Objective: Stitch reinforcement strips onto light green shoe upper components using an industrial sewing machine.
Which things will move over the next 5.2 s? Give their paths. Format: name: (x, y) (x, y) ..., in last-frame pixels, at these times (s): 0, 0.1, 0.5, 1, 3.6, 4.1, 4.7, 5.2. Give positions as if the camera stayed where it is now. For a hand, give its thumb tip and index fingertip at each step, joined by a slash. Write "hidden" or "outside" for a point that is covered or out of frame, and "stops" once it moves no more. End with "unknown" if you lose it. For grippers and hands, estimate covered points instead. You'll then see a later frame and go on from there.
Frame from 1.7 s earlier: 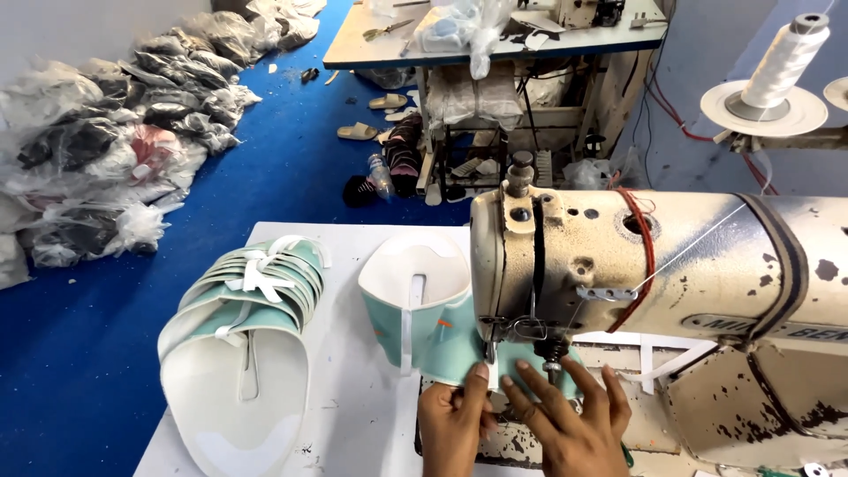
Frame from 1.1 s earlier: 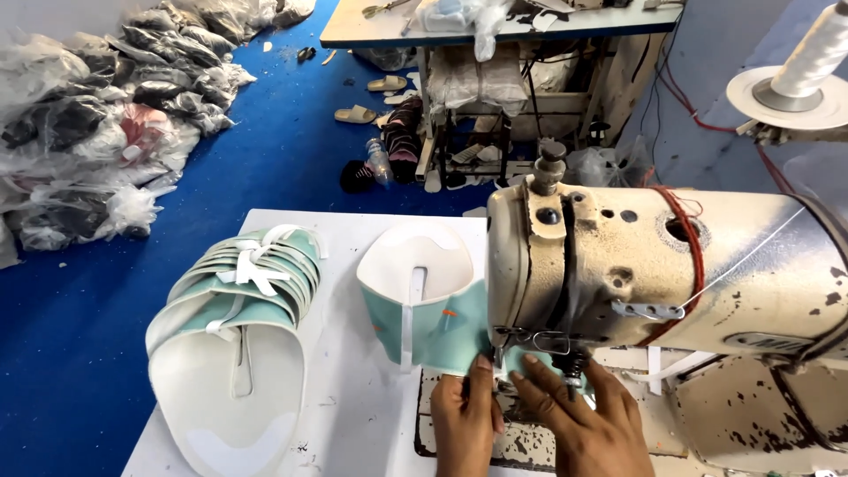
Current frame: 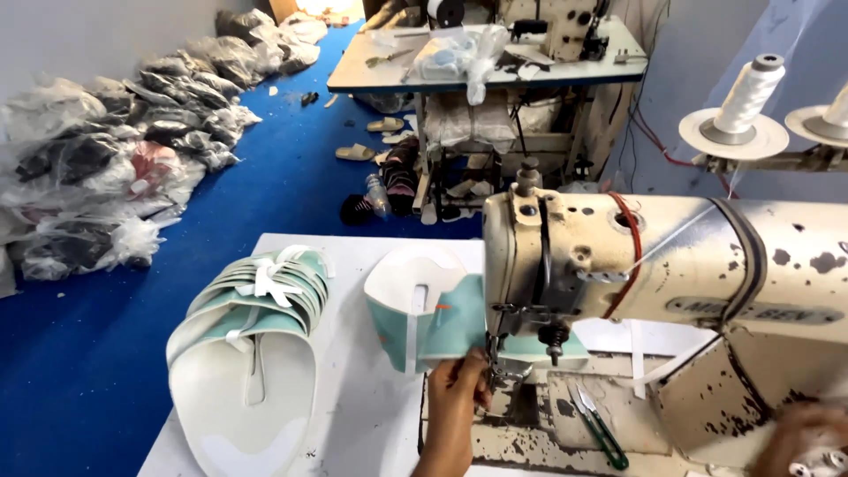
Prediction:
light green shoe upper: (411, 305) (411, 305) (405, 269) (406, 249) stops
light green shoe upper: (244, 395) (244, 395) (244, 395) (250, 379) outside outside outside outside
left hand: (475, 353)/(484, 369) (452, 353)/(462, 365) (437, 336)/(448, 331) (319, 427)/(272, 378) outside outside outside outside

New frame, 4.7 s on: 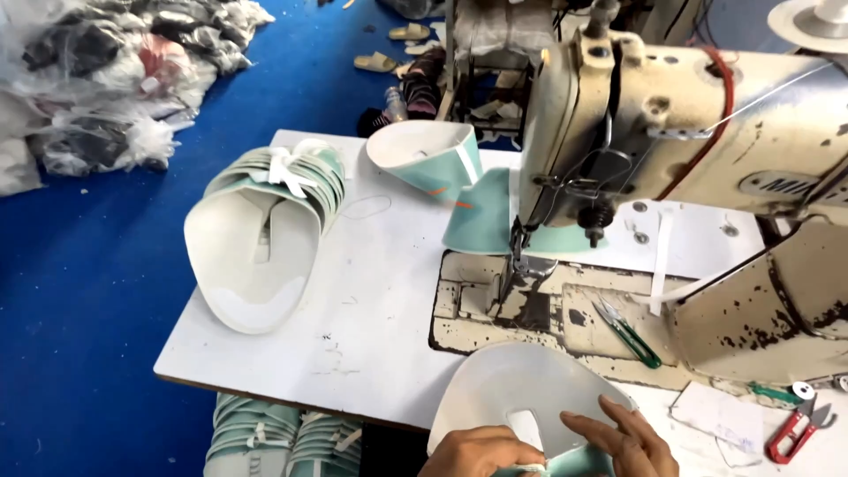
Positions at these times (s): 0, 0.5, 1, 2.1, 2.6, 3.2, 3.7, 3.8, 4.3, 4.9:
light green shoe upper: (530, 417) (531, 431) (529, 437) (564, 436) (519, 305) (517, 293) (519, 291) (517, 291) (518, 287) (509, 292)
left hand: (535, 471)/(534, 461) outside outside (554, 469)/(548, 457) (513, 268)/(505, 272) (510, 262)/(505, 263) (509, 268)/(504, 262) (509, 269)/(504, 263) (511, 264)/(507, 258) (517, 263)/(516, 254)
right hand: (629, 429)/(603, 402) (581, 465)/outside outside (648, 466)/(646, 455) (535, 277)/(535, 267) (522, 257)/(537, 255) (524, 264)/(532, 251) (525, 261)/(534, 250) (525, 261)/(542, 250) (540, 309)/(534, 274)

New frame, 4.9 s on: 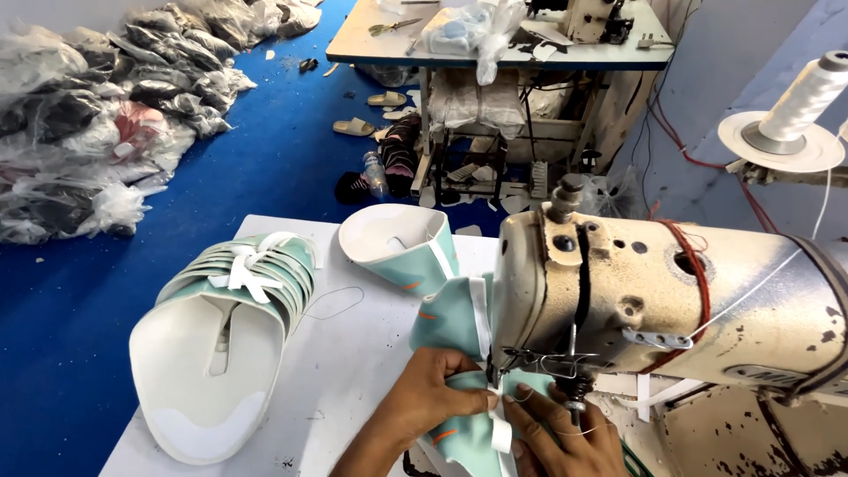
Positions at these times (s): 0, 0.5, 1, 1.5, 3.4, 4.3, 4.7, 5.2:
light green shoe upper: (484, 427) (483, 429) (486, 427) (483, 425) (517, 414) (499, 422) stops
green thread snips: (633, 458) (633, 458) (633, 458) (633, 458) (633, 458) hidden hidden (609, 426)
left hand: (491, 401)/(491, 384) (493, 400)/(494, 385) (493, 392)/(489, 388) (491, 389)/(488, 385) (501, 397)/(496, 366) (531, 283)/(535, 253) (528, 283)/(535, 256) (440, 416)/(422, 375)
right hand: (517, 442)/(511, 403) (520, 441)/(509, 402) (523, 441)/(501, 386) (522, 443)/(502, 383) (637, 476)/(648, 455) (572, 388)/(575, 391) (574, 396)/(578, 398) (613, 421)/(622, 400)

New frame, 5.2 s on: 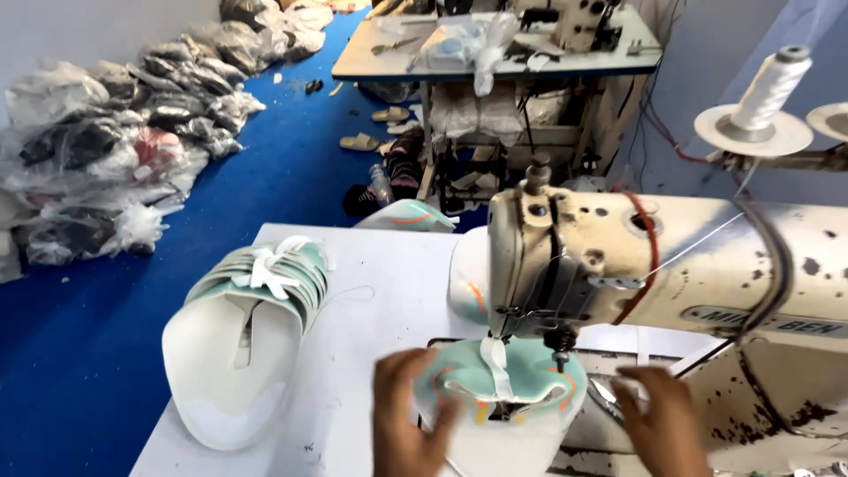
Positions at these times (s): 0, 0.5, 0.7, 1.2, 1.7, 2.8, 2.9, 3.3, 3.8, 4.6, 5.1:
light green shoe upper: (501, 391) (493, 385) (489, 388) (491, 387) (485, 381) (499, 384) (497, 384) (495, 382) (495, 381) (491, 379) (483, 369)
green thread snips: (607, 397) (624, 422) stops
left hand: (443, 380)/(424, 344) (439, 427)/(459, 412) (462, 433)/(465, 437) (517, 424)/(514, 390) (509, 411)/(505, 396) (498, 429)/(508, 431) (492, 429)/(507, 431) (490, 426)/(504, 426) (486, 417)/(492, 423) (500, 396)/(494, 390) (496, 370)/(502, 368)
right hand: (610, 391)/(618, 372) (521, 428)/(517, 403) (547, 424)/(526, 397) (547, 426)/(524, 403) (511, 400)/(527, 381) (519, 421)/(513, 429) (519, 423)/(510, 428) (514, 421)/(506, 432) (512, 424)/(501, 431) (508, 428)/(517, 378) (510, 409)/(517, 360)

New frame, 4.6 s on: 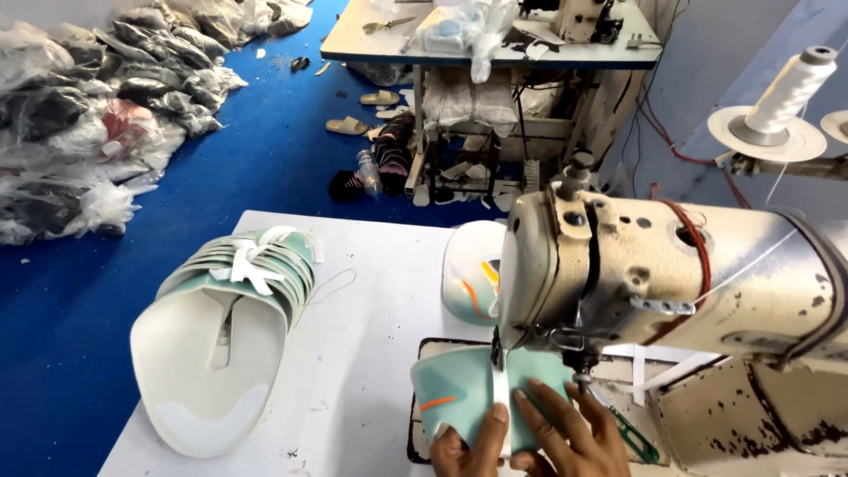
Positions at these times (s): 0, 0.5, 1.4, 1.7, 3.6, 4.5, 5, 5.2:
light green shoe upper: (490, 395) (481, 384) (481, 374) (480, 375) (488, 387) (490, 387) (498, 397) (498, 397)
left hand: (501, 415)/(493, 408) (497, 388)/(502, 383) (497, 396)/(503, 396) (493, 386)/(501, 401) (493, 377)/(500, 403) (487, 375)/(494, 404) (457, 294)/(451, 293) (489, 298)/(482, 284)
right hand: (511, 452)/(521, 399) (512, 430)/(520, 377) (516, 422)/(507, 376) (515, 418)/(519, 382) unknown

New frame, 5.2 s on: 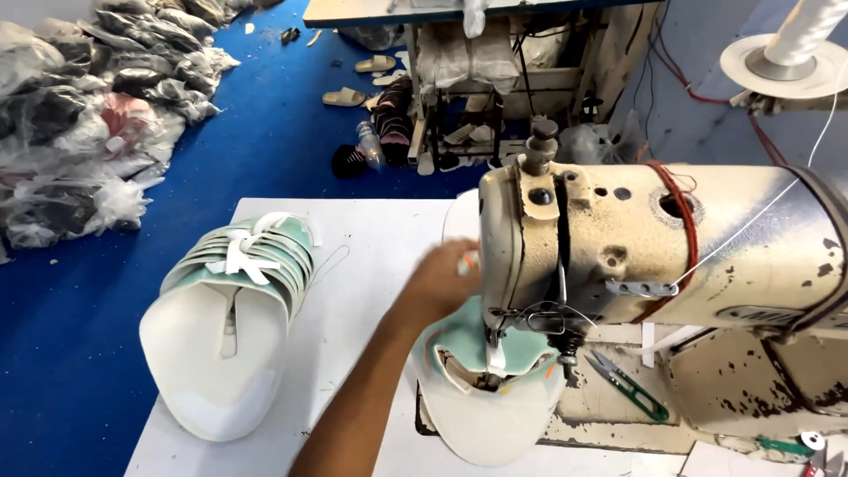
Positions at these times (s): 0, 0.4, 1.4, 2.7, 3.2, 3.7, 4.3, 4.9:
light green shoe upper: (490, 368) (500, 371) (517, 387) (536, 318) (507, 330) (481, 340) (484, 397) (484, 388)
green thread snips: (631, 387) (631, 387) (634, 394) hidden hidden hidden (525, 432) (526, 435)
left hand: (479, 269)/(472, 254) (465, 367)/(470, 377) (470, 429)/(473, 426) (557, 393)/(549, 394) unknown

